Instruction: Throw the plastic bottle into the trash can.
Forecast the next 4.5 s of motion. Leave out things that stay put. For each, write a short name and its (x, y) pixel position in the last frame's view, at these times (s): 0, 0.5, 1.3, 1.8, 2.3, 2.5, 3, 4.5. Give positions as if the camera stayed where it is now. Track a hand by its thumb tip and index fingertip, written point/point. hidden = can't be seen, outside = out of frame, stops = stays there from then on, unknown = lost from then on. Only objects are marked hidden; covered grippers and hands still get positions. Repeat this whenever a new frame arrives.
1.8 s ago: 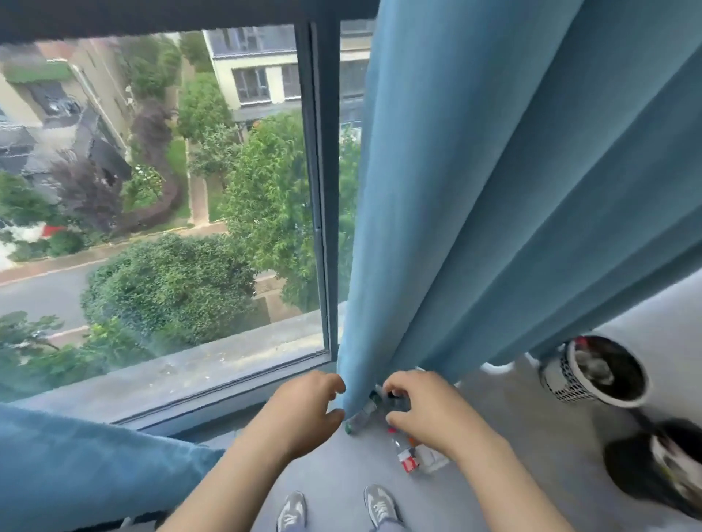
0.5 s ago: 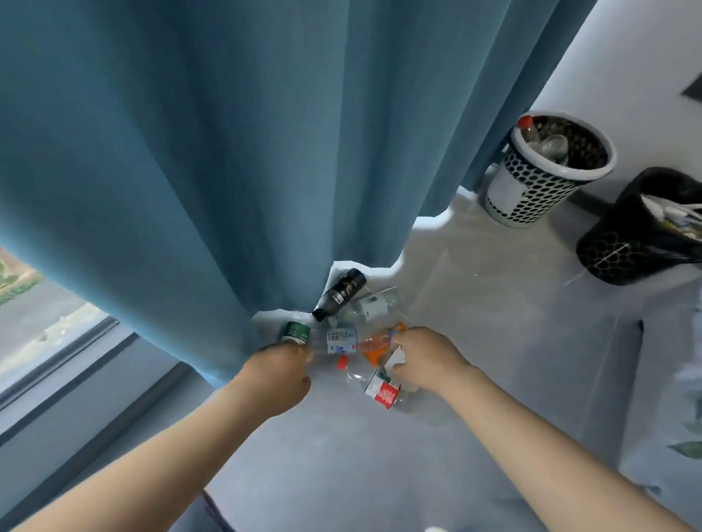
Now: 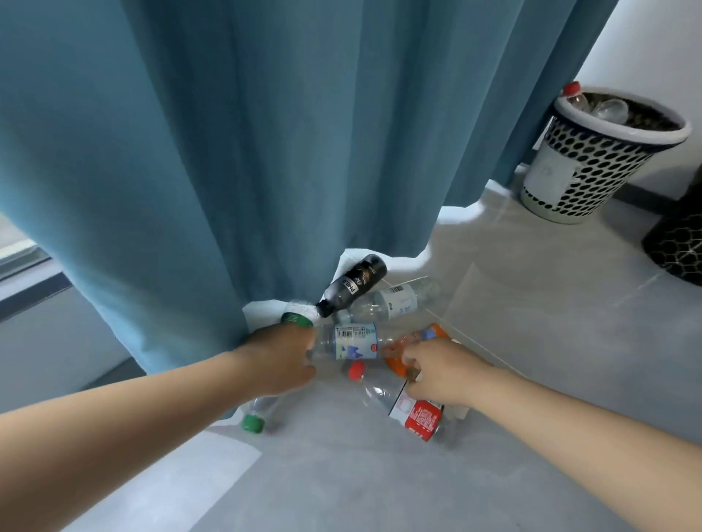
green-capped bottle with green and white label: (280, 364) (280, 364) (292, 357) (298, 368) (302, 328) (327, 303) (469, 4) hidden
red-capped bottle with red label: (406, 407) (406, 407) (384, 411) (386, 417) (415, 390) (439, 352) outside hidden
left hand: (312, 363)/(300, 359) (284, 379)/(272, 354) (307, 392)/(275, 343) (315, 406)/(286, 360) (315, 344)/(295, 318) (327, 322)/(325, 299) (484, 18)/(435, 34) unknown
right hand: (406, 384)/(411, 376) (405, 415)/(410, 390) (389, 438)/(398, 401) (387, 446)/(400, 408) (415, 408)/(422, 382) (438, 368)/(443, 346) outside unknown

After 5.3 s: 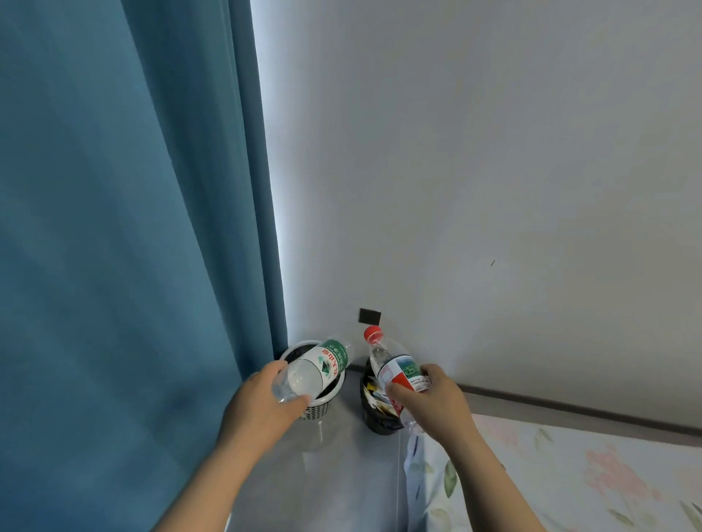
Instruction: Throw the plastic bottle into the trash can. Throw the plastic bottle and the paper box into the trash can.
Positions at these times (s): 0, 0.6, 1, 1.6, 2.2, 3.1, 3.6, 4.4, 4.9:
green-capped bottle with green and white label: (310, 373) (315, 338) (296, 326) (293, 338) (295, 367) (311, 367) (314, 373) stops
red-capped bottle with red label: (397, 375) (387, 310) (357, 297) (336, 308) (323, 344) hidden hidden hidden hidden
left hand: (309, 396)/(295, 368) (326, 328)/(313, 316) (298, 310)/(293, 304) (292, 312)/(285, 309) (294, 344)/(288, 341) (305, 345)/(300, 342) (301, 336)/(298, 334) (285, 307)/(282, 306) (277, 369)/(260, 374)
right hand: (388, 384)/(409, 372) (382, 314)/(393, 310) (353, 298)/(365, 298) (333, 309)/(342, 309) (328, 345)/(336, 344) (332, 346)/(338, 345) (328, 332)/(331, 332) (311, 296)/(300, 290) (285, 339)/(269, 339)

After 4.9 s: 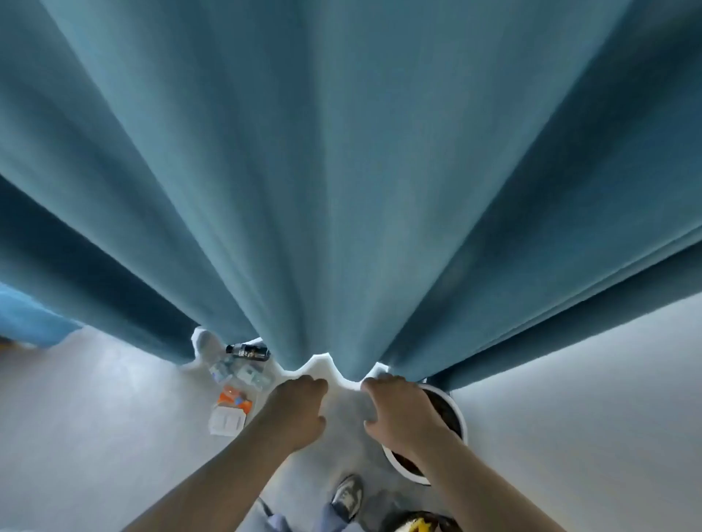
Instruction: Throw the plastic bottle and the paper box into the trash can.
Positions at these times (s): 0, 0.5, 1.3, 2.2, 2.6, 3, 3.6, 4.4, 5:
left hand: (324, 411)/(323, 387) (125, 467)/(135, 441) (28, 378)/(38, 351) (38, 316)/(65, 306) (38, 373)/(63, 369) (61, 401)/(88, 394) (175, 379)/(186, 375) (212, 392)/(227, 382) (211, 390)/(220, 378)
right hand: (367, 411)/(367, 386) (203, 440)/(201, 414) (111, 353)/(112, 341) (65, 348)/(101, 331) (66, 435)/(105, 420) (72, 469)/(110, 460) (182, 424)/(203, 420) (224, 423)/(245, 406) (221, 423)/(242, 392)

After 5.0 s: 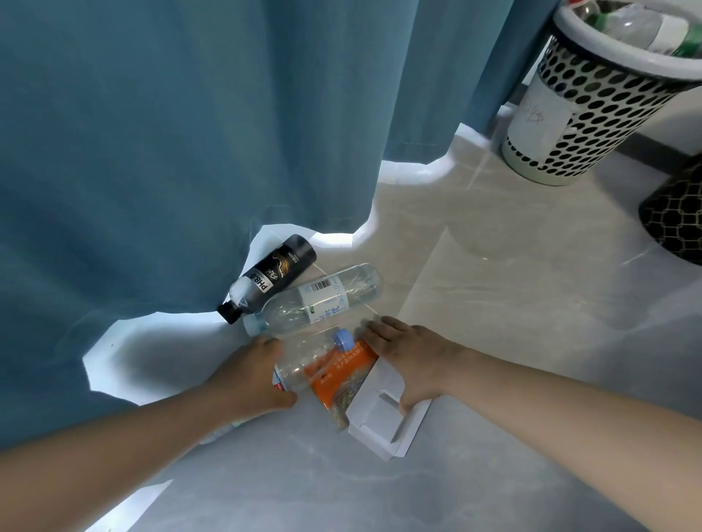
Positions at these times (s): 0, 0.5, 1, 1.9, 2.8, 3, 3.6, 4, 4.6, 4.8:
large blue-capped bottle with colorful label: (274, 381) (271, 382) (278, 380) (530, 119) hidden hidden hidden hidden hidden hidden
flattened white paper box with orange packaging: (376, 401) (379, 407) (407, 361) outside hidden hidden hidden hidden hidden outside
left hand: (299, 392)/(285, 358) (296, 393)/(280, 359) (306, 383)/(282, 361) (628, 83)/(512, 136) unknown
right hand: (395, 405)/(355, 320) (398, 406)/(364, 339) (416, 373)/(425, 356) outside unknown

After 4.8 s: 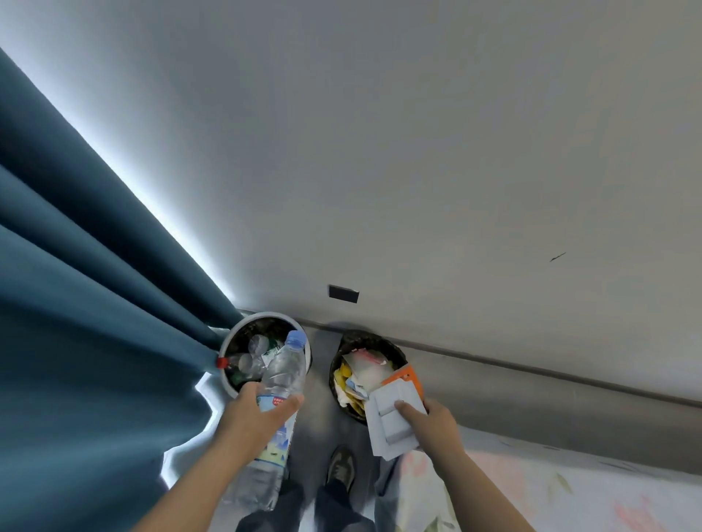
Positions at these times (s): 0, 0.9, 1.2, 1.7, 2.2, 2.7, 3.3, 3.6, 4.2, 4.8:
large blue-capped bottle with colorful label: (272, 422) (293, 390) (282, 389) (248, 386) (239, 373) (241, 358) (254, 338) (259, 340) (273, 344) (281, 339)
flattened white paper box with orange packaging: (396, 412) (362, 366) stops
left hand: (299, 395)/(273, 393) (311, 370)/(295, 372) (300, 368)/(282, 370) (264, 365)/(242, 367) (248, 356)/(227, 355) (257, 368)/(237, 353) (258, 347)/(250, 330) (261, 344)/(255, 332) (270, 350)/(269, 333) (282, 342)/(270, 324)
right hand: (397, 401)/(404, 412) (374, 379)/(392, 387) (351, 388)/(357, 385) (314, 375)/(315, 370) (295, 372)/(295, 365) (291, 372)/(293, 365) (295, 375)/(299, 367) (294, 372)/(296, 365) (293, 364)/(291, 355) (292, 368)/(291, 351)

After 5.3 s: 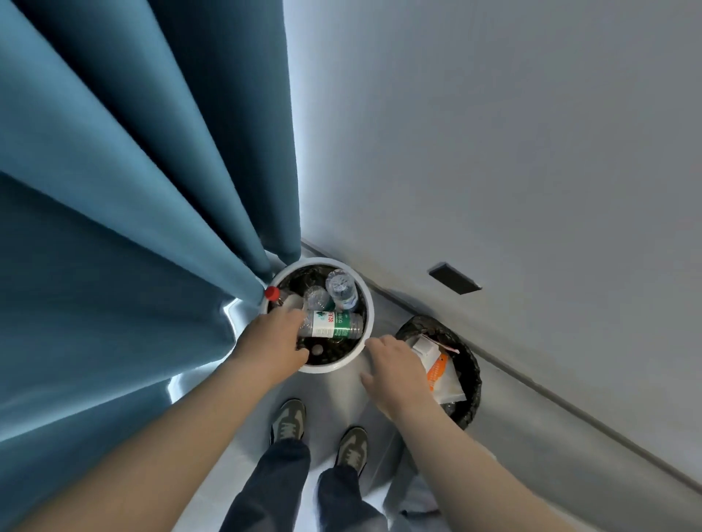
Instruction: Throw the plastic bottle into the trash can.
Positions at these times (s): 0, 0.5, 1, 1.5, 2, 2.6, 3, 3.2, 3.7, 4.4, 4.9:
clear bottle with pale blue cap and white label: hidden (138, 502) (138, 502) (138, 502) (138, 502) (138, 502) (138, 502) (138, 502) (138, 502) (137, 497) outside
small bottle with black label and cap: hidden (109, 489) (109, 489) (109, 489) (109, 489) (109, 489) (109, 489) (109, 489) (109, 489) (105, 495) (106, 516)
left hand: (306, 343)/(301, 320) (232, 502)/(217, 466) outside outside outside outside outside outside outside (143, 488)/(149, 499) outside
right hand: (365, 364)/(364, 347) (336, 473)/(319, 414) outside outside outside outside outside outside (110, 511)/(96, 504) (130, 481)/(110, 474) (127, 508)/(113, 494)

